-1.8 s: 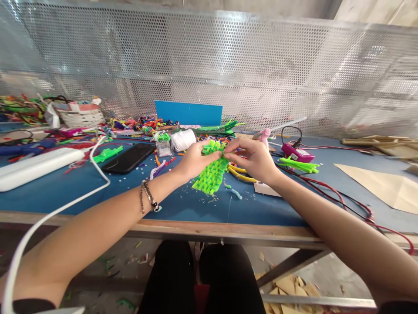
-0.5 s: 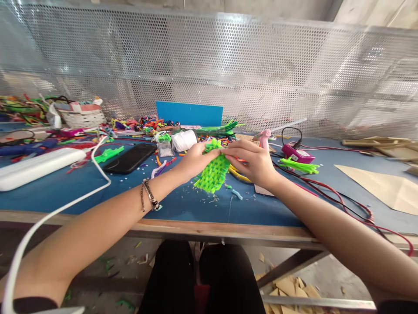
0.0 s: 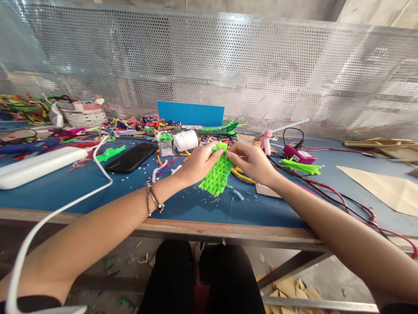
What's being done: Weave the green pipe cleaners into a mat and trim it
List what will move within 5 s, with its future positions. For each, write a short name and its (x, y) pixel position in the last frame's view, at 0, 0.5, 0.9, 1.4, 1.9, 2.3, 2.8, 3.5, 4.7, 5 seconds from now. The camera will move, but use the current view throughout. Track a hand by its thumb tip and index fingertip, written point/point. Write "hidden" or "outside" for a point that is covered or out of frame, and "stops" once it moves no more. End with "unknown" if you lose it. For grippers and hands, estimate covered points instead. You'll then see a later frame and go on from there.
left hand: (223, 151)/(222, 149) (227, 156)/(227, 154) (229, 160)/(227, 151) (228, 156)/(227, 152) (227, 157)/(223, 158) (227, 158)/(220, 161) (228, 161)/(227, 158) (223, 153)/(221, 150) (225, 153)/(222, 152) (225, 155)/(225, 155)
right hand: (226, 155)/(231, 160) (229, 157)/(242, 166) (229, 151)/(234, 158) (229, 149)/(234, 153) (228, 156)/(232, 158) (228, 159)/(230, 161) (228, 156)/(230, 157) (228, 151)/(233, 152) (229, 152)/(229, 156) (229, 155)/(230, 157)

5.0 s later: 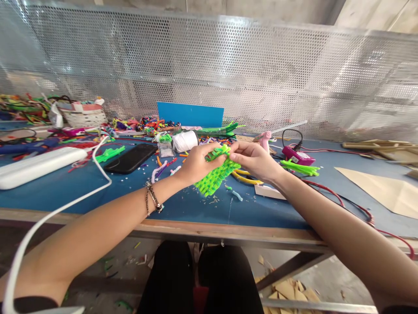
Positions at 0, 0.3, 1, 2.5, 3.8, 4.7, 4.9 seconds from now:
green woven pipe cleaner mat: (217, 174) (216, 177) (217, 182) (216, 192) (216, 187) (219, 187) (216, 190)
left hand: (225, 156)/(224, 155) (226, 159)/(224, 163) (227, 160)/(213, 168) (229, 177)/(215, 180) (227, 169)/(213, 175) (228, 169)/(218, 178) (229, 170)/(220, 181)
right hand: (228, 156)/(229, 158) (223, 166)/(233, 163) (228, 170)/(232, 172) (231, 177)/(234, 177) (227, 169)/(234, 177) (231, 161)/(237, 174) (233, 163)/(236, 176)

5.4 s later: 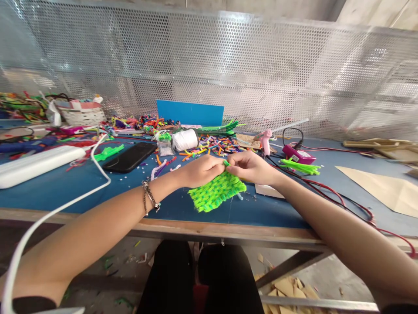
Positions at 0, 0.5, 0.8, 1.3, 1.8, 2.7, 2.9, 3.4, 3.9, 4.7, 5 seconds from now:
green woven pipe cleaner mat: (217, 189) (218, 185) (217, 184) (218, 183) (216, 182) (218, 168) (220, 162) (216, 149) (216, 145) (214, 147) (213, 141)
left hand: (223, 167)/(213, 174) (230, 168)/(215, 172) (228, 168)/(212, 172) (229, 166)/(215, 172) (225, 164)/(212, 173) (220, 162)/(221, 158) (219, 156)/(218, 143) (222, 158)/(225, 163) (222, 147)/(223, 161) (221, 150)/(215, 166) (219, 147)/(215, 162)
right hand: (225, 171)/(239, 174) (227, 160)/(228, 162) (225, 162)/(225, 160) (227, 161)/(228, 163) (224, 166)/(229, 164) (232, 160)/(243, 170) (234, 153)/(246, 163) (227, 156)/(228, 144) (225, 156)/(227, 140) (222, 163)/(226, 151) (224, 159)/(229, 139)

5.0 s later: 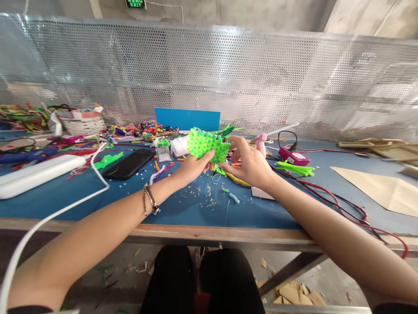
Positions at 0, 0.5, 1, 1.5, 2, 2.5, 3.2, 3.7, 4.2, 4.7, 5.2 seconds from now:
green woven pipe cleaner mat: (208, 147) (210, 147) (218, 157) (224, 159) (220, 171) (220, 176) (217, 180) (217, 179) (220, 179) (215, 177) (217, 176)
left hand: (214, 152)/(211, 167) (216, 154)/(206, 167) (222, 171)/(213, 177) (224, 174)/(214, 182) (218, 156)/(215, 157) (219, 159)/(216, 165) (216, 159)/(212, 166) (218, 156)/(217, 163) (219, 157)/(217, 165) (216, 152)/(218, 158) (221, 158)/(217, 161)
right hand: (219, 163)/(224, 144) (225, 157)/(229, 168) (228, 151)/(228, 162) (231, 149)/(227, 158) (223, 161)/(222, 162) (223, 155)/(221, 155) (224, 155)/(222, 161) (223, 160)/(217, 164) (224, 156)/(220, 154) (224, 159)/(215, 159) (225, 154)/(223, 153)

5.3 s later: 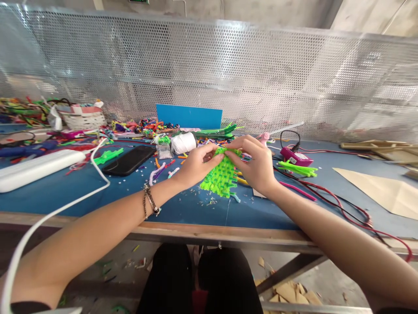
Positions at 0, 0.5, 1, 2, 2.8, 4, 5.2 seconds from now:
right hand: (228, 152)/(225, 153) (229, 153)/(226, 159) (226, 156)/(225, 155) (226, 158)/(227, 158) (227, 153)/(225, 155) (227, 153)/(225, 149) (229, 153)/(226, 161)

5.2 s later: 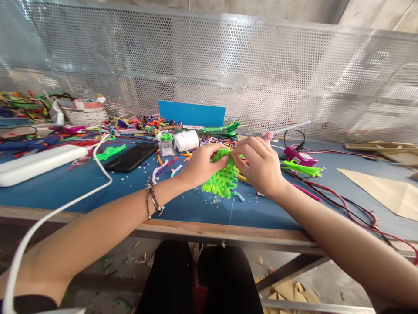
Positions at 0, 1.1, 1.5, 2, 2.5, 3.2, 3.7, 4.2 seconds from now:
left hand: (228, 157)/(232, 157) (228, 152)/(230, 152) (230, 150)/(232, 152) (228, 154)/(229, 152) (230, 152)/(231, 153) (227, 157)/(229, 155) (229, 156)/(227, 161) (227, 157)/(224, 162)
right hand: (235, 151)/(231, 160) (233, 153)/(228, 149) (234, 153)/(231, 157) (233, 151)/(229, 150) (235, 150)/(232, 153) (233, 152)/(229, 155) (235, 151)/(236, 155) (233, 152)/(234, 155)

